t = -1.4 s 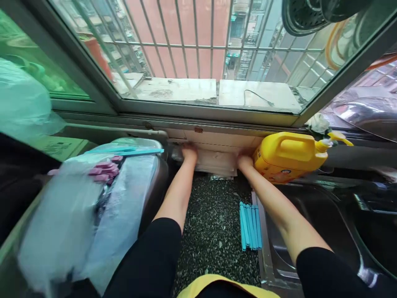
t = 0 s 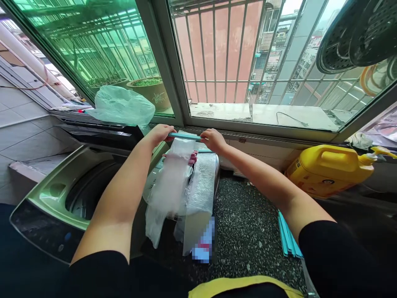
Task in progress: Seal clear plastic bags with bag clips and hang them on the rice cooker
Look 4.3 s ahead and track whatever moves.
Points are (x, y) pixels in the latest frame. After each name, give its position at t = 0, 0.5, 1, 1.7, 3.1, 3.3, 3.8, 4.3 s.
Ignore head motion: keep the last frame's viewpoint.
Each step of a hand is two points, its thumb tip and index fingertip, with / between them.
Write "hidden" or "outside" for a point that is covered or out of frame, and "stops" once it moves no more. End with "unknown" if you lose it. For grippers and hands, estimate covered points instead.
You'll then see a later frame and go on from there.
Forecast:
teal bag clip: (185, 137) (254, 195) (304, 276) (292, 262) (290, 258) (293, 262) (290, 242) (284, 230)
long clear plastic bag: (167, 189) (231, 233) (279, 289) (272, 288) (268, 273) (268, 274) (258, 262) (255, 259)
left hand: (173, 129)/(178, 134) (236, 175)/(239, 193) (292, 249)/(282, 265) (282, 244)/(279, 257) (284, 251)/(284, 257) (292, 257)/(282, 259) (278, 248)/(275, 245) (271, 244)/(265, 218)
right hand: (201, 139)/(200, 139) (280, 215)/(268, 201) outside/(314, 294) (320, 294)/(306, 279) (315, 290)/(301, 269) (314, 289)/(304, 272) (305, 267)/(303, 266) (293, 242)/(296, 243)

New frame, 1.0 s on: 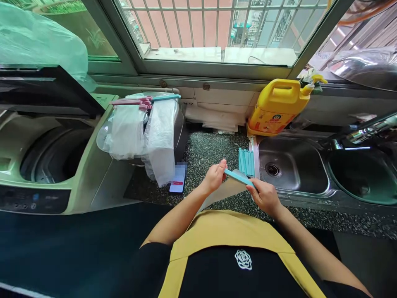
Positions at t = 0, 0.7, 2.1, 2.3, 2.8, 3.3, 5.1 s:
teal bag clip: (239, 178) (234, 173) (234, 172) (235, 174) (240, 166) (241, 162) (239, 162)
long clear plastic bag: (223, 190) (219, 191) (219, 184) (218, 184) (213, 181) (213, 180) (218, 115)
left hand: (227, 159)/(223, 174) (223, 159)/(224, 171) (227, 166)/(228, 171) (231, 168)/(226, 173) (226, 167)/(225, 167) (223, 167)/(222, 152) (204, 105)/(204, 105)
right hand: (248, 186)/(244, 187) (245, 184)/(242, 180) (245, 184)/(240, 177) (245, 184)/(242, 178) (246, 177)/(246, 178) (245, 168)/(247, 169) (238, 108)/(240, 107)

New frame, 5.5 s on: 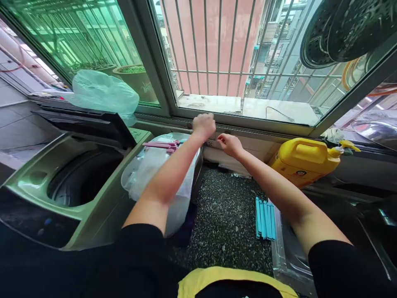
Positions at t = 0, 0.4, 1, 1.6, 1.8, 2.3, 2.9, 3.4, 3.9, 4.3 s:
teal bag clip: (188, 142) (185, 142) (238, 187) (223, 235) (232, 238) (238, 248) (269, 247) (255, 252) (261, 247) (256, 233)
long clear plastic bag: (181, 203) (174, 189) (221, 210) (214, 252) (217, 251) (223, 254) (239, 238) (235, 241) (244, 261) (231, 243)
left hand: (211, 122)/(210, 122) (166, 136)/(167, 139) (221, 176)/(219, 187) (211, 225)/(208, 231) (218, 229)/(218, 237) (219, 233)/(225, 245) (206, 230)/(202, 222) (195, 223)/(188, 214) (248, 290)/(248, 289) (221, 256)/(229, 250)
right hand: (218, 141)/(217, 141) (198, 145)/(198, 143) (256, 200)/(253, 197) (237, 247)/(234, 240) (245, 250)/(240, 243) (253, 261)/(246, 254) (291, 273)/(281, 259) (276, 278)/(267, 265) (277, 273)/(270, 259) (269, 257)/(263, 247)

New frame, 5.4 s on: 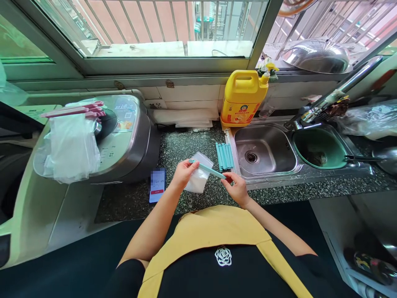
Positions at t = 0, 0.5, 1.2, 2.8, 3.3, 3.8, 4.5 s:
teal bag clip: (208, 170) (216, 158) stops
long clear plastic bag: (198, 174) (194, 170) (199, 169) (187, 113) (180, 116) stops
pink bag clip: hidden hidden hidden (60, 110) (60, 110) (61, 113) (113, 130)
small clear plastic bag: (73, 147) (73, 147) (73, 147) (73, 147) (73, 147) (72, 150) (98, 151)
left hand: (201, 162)/(198, 165) (202, 161)/(202, 157) (208, 168)/(213, 157) (171, 107)/(171, 107) (120, 60)/(123, 62) (37, 112)/(50, 124) (76, 122)/(89, 130)
right hand: (222, 179)/(221, 176) (224, 170)/(225, 172) (229, 161)/(231, 161) (209, 109)/(212, 108) (151, 101)/(152, 102) (77, 111)/(84, 111) (133, 141)/(128, 127)

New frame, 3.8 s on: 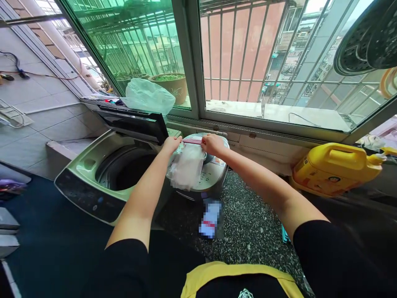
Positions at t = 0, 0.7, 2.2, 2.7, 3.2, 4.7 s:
pink bag clip: (192, 142) (236, 170) (282, 234) (283, 226) (280, 226) (294, 218)
small clear plastic bag: (187, 166) (225, 182) (283, 247) (281, 244) (273, 234) (261, 233)
left hand: (181, 138)/(181, 145) (223, 160)/(222, 165) (277, 220)/(272, 230) (281, 232)/(278, 230) (276, 225)/(278, 228) (273, 232)/(280, 223)
right hand: (202, 144)/(203, 143) (242, 182)/(241, 170) (297, 248)/(290, 239) (300, 242)/(292, 234) (297, 244)/(291, 233) (292, 223)/(294, 225)

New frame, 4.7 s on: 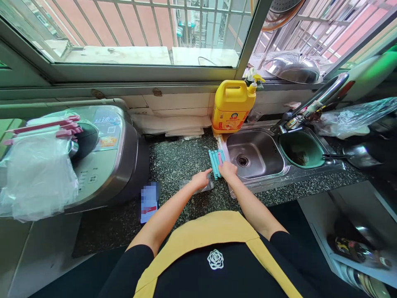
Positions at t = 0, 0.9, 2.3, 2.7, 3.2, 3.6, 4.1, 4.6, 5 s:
pink bag clip: (220, 159) hidden (210, 167) stops
small clear plastic bag: (200, 185) (198, 183) (181, 121) hidden hidden hidden hidden (179, 127) (179, 127)
pink bag clip: (42, 127) (42, 127) (42, 127) (42, 127) (37, 128) (4, 113) (164, 180) (194, 197) (195, 195)
small clear plastic bag: (38, 172) (38, 172) (38, 172) (35, 173) (32, 173) outside (146, 170) (192, 191) (195, 200)
left hand: (206, 179)/(211, 169) (206, 176)/(209, 167) (165, 115)/(163, 113) (100, 77)/(102, 80) (3, 127)/(8, 139) outside (147, 173)/(152, 178) (175, 192)/(183, 195) (178, 190)/(184, 198)

